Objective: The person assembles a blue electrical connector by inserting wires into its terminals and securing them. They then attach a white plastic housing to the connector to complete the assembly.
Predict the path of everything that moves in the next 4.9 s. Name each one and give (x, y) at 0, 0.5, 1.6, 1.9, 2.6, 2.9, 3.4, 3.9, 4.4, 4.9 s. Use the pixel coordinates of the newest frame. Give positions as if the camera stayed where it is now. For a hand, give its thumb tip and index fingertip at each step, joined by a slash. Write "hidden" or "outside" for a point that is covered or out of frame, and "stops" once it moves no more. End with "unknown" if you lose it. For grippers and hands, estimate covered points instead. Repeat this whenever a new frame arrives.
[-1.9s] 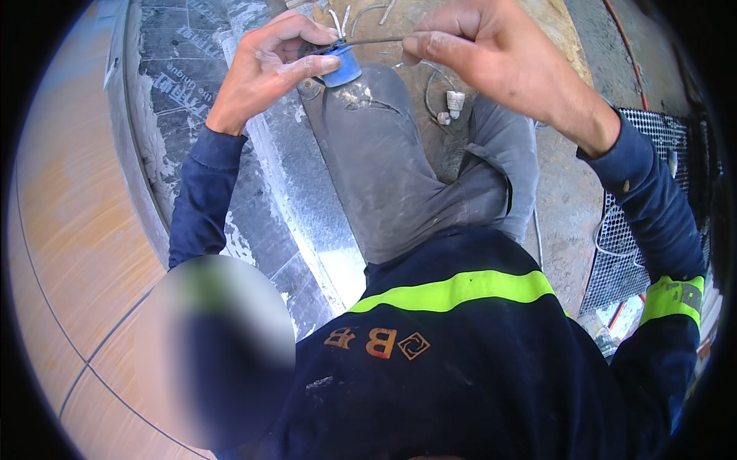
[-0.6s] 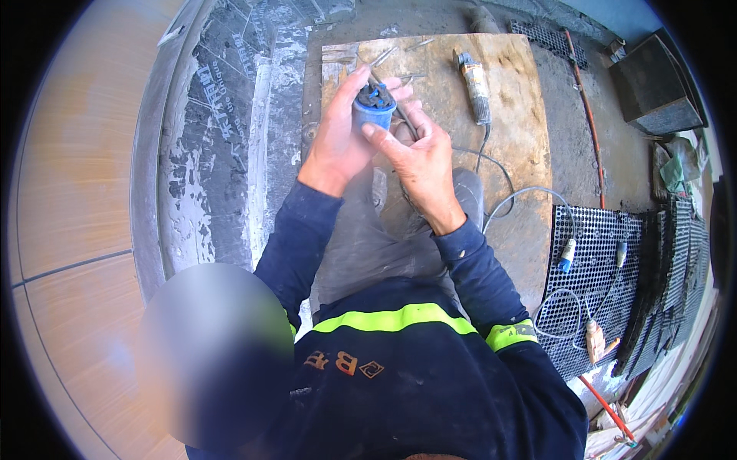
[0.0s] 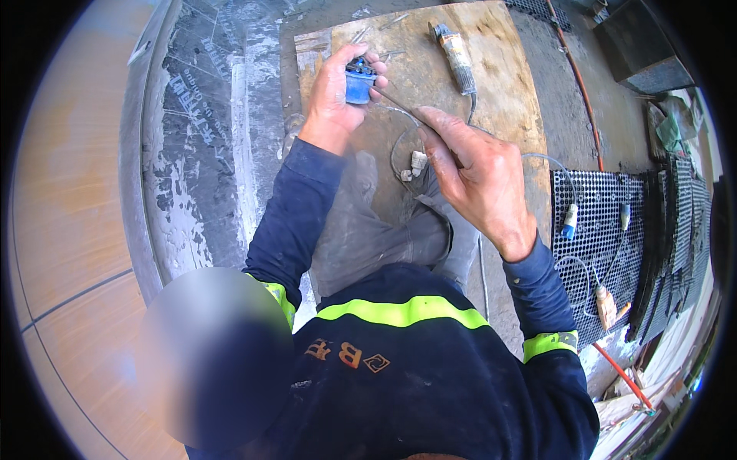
blue electrical connector: (359, 84) (356, 93) (366, 100) (368, 100) (376, 97) (379, 96) (374, 88) (386, 109) (388, 102) (388, 99)
screwdriver: (409, 112) (399, 109) (404, 121) (401, 110) (401, 102) (404, 99) (402, 93) (420, 75) (432, 68) (418, 76)
left hand: (360, 44)/(370, 56) (360, 56)/(369, 65) (372, 64)/(381, 72) (381, 68)/(388, 78) (384, 62)/(389, 80) (387, 63)/(391, 80) (382, 56)/(391, 72) (373, 53)/(405, 89) (380, 61)/(394, 81) (381, 61)/(390, 76)
right hand: (433, 140)/(423, 109) (424, 142)/(408, 114) (420, 144)/(412, 120) (426, 145)/(418, 124) (421, 129)/(404, 99) (423, 121)/(408, 118) (422, 123)/(413, 105) (403, 86)/(415, 102) (412, 93)/(427, 105) (402, 103)/(407, 103)

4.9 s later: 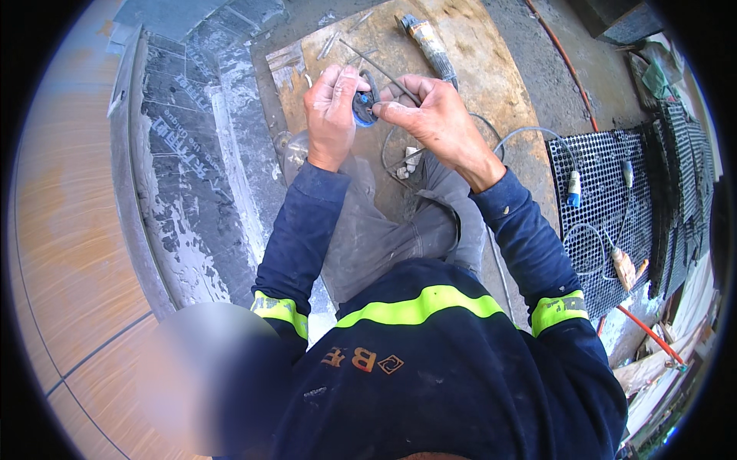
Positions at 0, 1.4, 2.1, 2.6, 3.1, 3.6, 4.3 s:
blue electrical connector: (364, 107) (359, 112) (306, 8) (347, 68) (332, 49) (397, 40) (326, 131)
screwdriver: (389, 77) (409, 97) (483, 254) hidden hidden hidden hidden
white plastic housing: (411, 158) (411, 158) (411, 158) (411, 158) (429, 102) (464, 77) (518, 107)
gray power cable: (383, 151) hidden (412, 103) (408, 88) (403, 62) (452, 19) (463, 66)
small white gland nut: (402, 172) (402, 172) (402, 172) hidden hidden hidden (450, 118)
left hand: (349, 70)/(362, 83) (353, 75)/(366, 85) outside (336, 47)/(350, 53) (322, 33)/(334, 31) (390, 32)/(396, 16) (327, 125)/(328, 106)
right hand: (378, 108)/(384, 106) (421, 111)/(419, 90) (474, 258)/(481, 257) (422, 159)/(427, 154) (424, 114)/(441, 101) (460, 101)/(468, 72) (522, 125)/(520, 98)

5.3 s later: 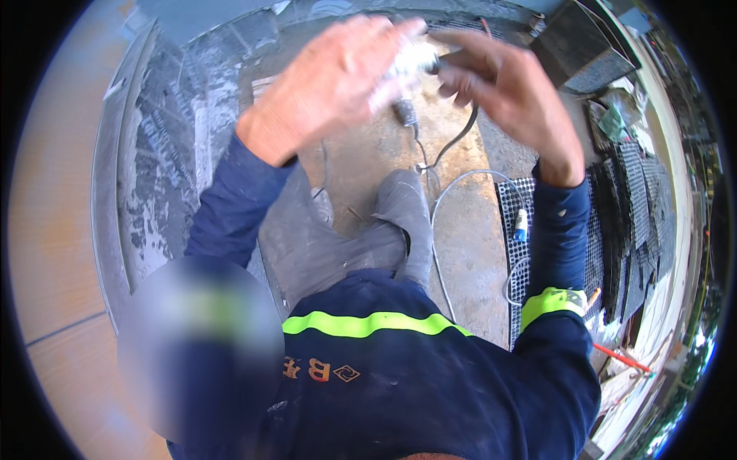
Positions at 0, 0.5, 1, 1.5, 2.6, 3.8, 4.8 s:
blue electrical connector: hidden hidden (298, 125) (298, 190) (316, 181) (327, 181) (338, 166)
white plastic housing: (412, 60) (312, 63) (309, 88) (360, 156) (346, 183) (354, 189) (371, 181)
gray power cable: (468, 124) (454, 94) (445, 75) (453, 145) (466, 137) stops
small white gland nut: (420, 168) (464, 164) (487, 163) (492, 172) stops
left hand: (410, 79)/(427, 26) (334, 71)/(319, 50) (327, 101)/(319, 82) (364, 174)/(380, 110) (318, 187)/(318, 169) (323, 150)/(324, 139) (328, 138)/(336, 121)

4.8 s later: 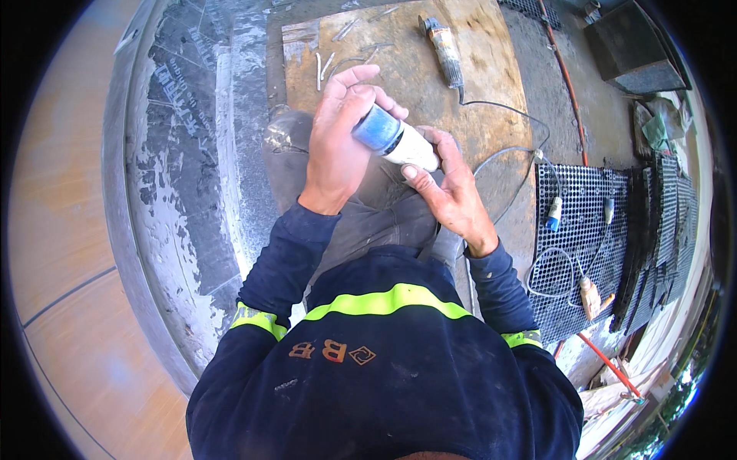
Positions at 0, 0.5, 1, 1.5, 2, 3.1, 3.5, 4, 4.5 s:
blue electrical connector: (377, 129) (410, 160) (394, 137) (391, 136) (394, 146) (424, 143) (437, 150) (433, 104) (448, 103)
white plastic housing: (413, 149) (442, 164) (431, 154) (427, 153) (419, 168) (447, 160) (456, 174) (448, 149) (459, 154)
left hand: (366, 93)/(376, 73) (427, 190)/(424, 125) (394, 150)/(395, 104) (383, 150)/(384, 109) (394, 164)/(391, 106) (442, 175)/(434, 119) (447, 181)/(443, 125) (434, 92)/(427, 86) (459, 103)/(444, 82)
right hand: (402, 171)/(418, 130) (426, 188)/(437, 140) (427, 175)/(433, 137) (422, 176)/(434, 135) (424, 190)/(441, 153) (426, 176)/(453, 136) (435, 187)/(460, 147) (436, 177)/(457, 132) (442, 182)/(470, 130)

